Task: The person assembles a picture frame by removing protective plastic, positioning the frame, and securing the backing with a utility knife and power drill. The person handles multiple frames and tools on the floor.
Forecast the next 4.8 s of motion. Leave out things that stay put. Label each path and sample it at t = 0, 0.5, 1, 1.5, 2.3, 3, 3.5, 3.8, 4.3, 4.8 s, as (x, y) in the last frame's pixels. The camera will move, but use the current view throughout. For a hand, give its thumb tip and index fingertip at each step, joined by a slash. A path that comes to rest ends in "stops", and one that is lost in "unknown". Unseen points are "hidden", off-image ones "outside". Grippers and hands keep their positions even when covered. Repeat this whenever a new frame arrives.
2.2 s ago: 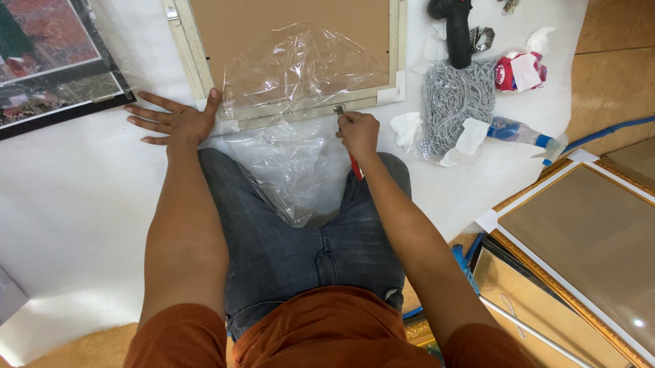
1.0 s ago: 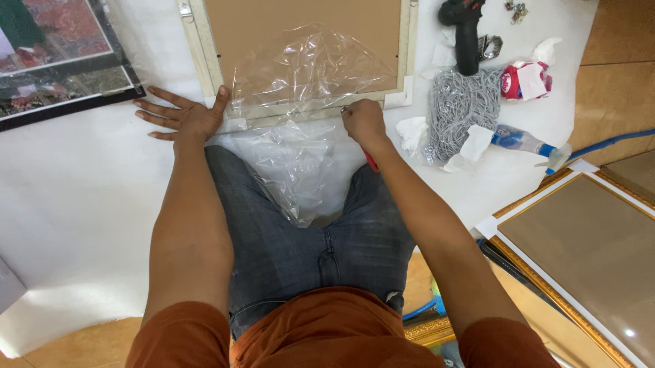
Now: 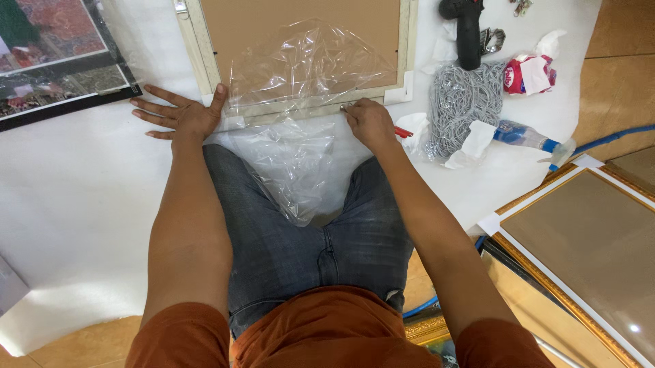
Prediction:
red utility knife: (397, 130) (401, 122) (415, 131) (428, 140) stops
black cordless drill: (466, 20) (466, 20) (466, 20) outside (476, 80) (376, 140) (372, 131) (369, 126) (367, 129) (364, 130)
left hand: (228, 85)/(147, 90) (229, 84)/(148, 91) (230, 89)/(149, 93) (230, 95)/(142, 94) stops
right hand: (346, 115)/(345, 109) (351, 113)/(352, 115) (394, 104)/(396, 102) (457, 16)/outside (453, 104)/(456, 98) (362, 156)/(362, 152) (375, 153)/(388, 143) (376, 149)/(386, 142) (369, 150)/(374, 147) (368, 153)/(372, 150)

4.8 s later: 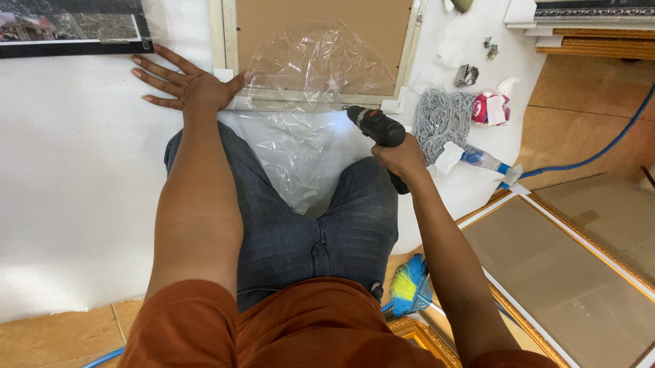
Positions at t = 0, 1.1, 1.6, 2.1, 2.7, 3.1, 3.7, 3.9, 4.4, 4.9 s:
black cordless drill: (380, 129) (415, 154) (411, 148) (411, 141) (406, 142) stops
clear plastic wrap: (307, 114) (308, 119) (287, 126) (275, 130) (273, 135) (280, 137) (281, 145) stops
left hand: (249, 74)/(153, 48) (350, 103)/(363, 68) (342, 86)/(348, 75) (330, 102)/(331, 96) (325, 105)/(323, 96) (332, 108)/(333, 89) (337, 89)/(333, 87) (337, 90)/(334, 88) (335, 93)/(331, 89) (338, 89)/(333, 85)
right hand: (377, 151)/(380, 149) (397, 164)/(417, 152) (389, 159)/(411, 147) (389, 156)/(411, 142) (386, 159)/(408, 142) stops

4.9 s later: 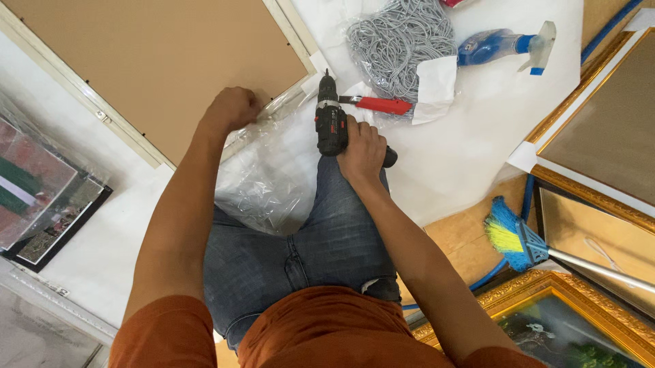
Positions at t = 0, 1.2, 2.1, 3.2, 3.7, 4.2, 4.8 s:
black cordless drill: (333, 126) (331, 125) (331, 125) (334, 125) (342, 119) (346, 115) (361, 63)
small metal hanger clip: hidden hidden (278, 105) (274, 103) (278, 23) hidden hidden
left hand: (257, 110)/(254, 108) (262, 112)/(263, 114) (269, 117)/(268, 117) (263, 118)/(263, 113) (291, 28)/(284, 25) outside (124, 101)/(73, 101)
right hand: (341, 146)/(350, 115) (340, 145)/(348, 115) (341, 146)/(348, 114) (344, 145)/(351, 116) (352, 142)/(360, 109) (351, 137)/(364, 107) (359, 83)/(371, 67)

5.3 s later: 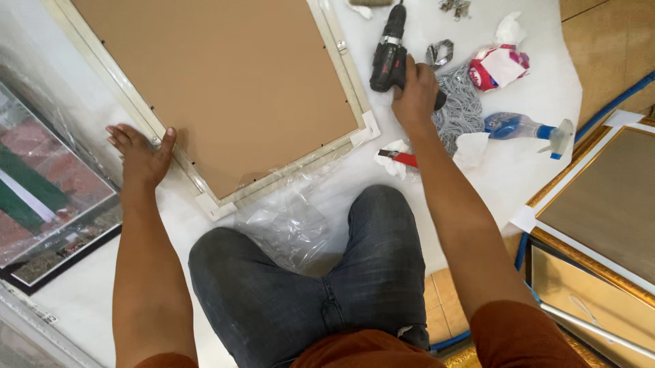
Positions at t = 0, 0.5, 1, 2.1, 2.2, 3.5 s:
red utility knife: (403, 157) (402, 165) hidden outside outside hidden
left hand: (175, 132)/(118, 126) (133, 71)/(45, 72) (147, 63)/(45, 63) (144, 60)/(51, 67) (144, 60)/(51, 67) (149, 69)/(58, 72)
right hand: (398, 91)/(412, 56) (403, 172)/(404, 159) (373, 106)/(379, 82) outside outside outside

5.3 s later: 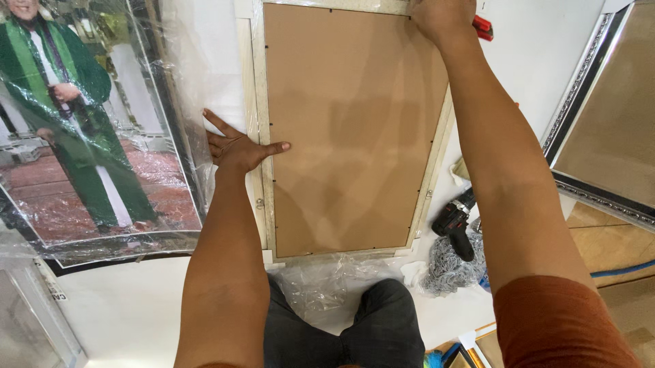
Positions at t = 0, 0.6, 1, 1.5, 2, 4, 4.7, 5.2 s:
red utility knife: (478, 26) (485, 19) (492, 64) (498, 108) stops
black cordless drill: (453, 222) (453, 222) (453, 222) (453, 222) (474, 223) (484, 54) (462, 66) (461, 69)

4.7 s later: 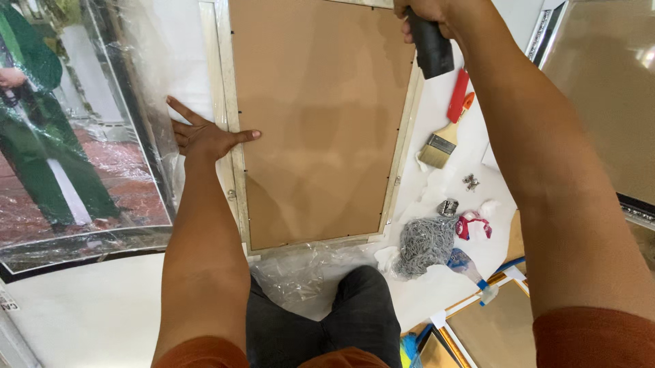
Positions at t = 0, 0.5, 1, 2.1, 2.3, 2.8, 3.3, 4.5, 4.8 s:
black cordless drill: (431, 43) (431, 45) (433, 47) (433, 48) (436, 49) (461, 34) (482, 51) (489, 50) (489, 50)
right hand: (404, 14)/(408, 15) (400, 15)/(404, 18) (402, 18)/(407, 21) (406, 19)/(407, 22) (406, 10)/(406, 19) (437, 36)/(446, 27) (479, 72)/(505, 39) (366, 7)/outside (366, 5)/outside

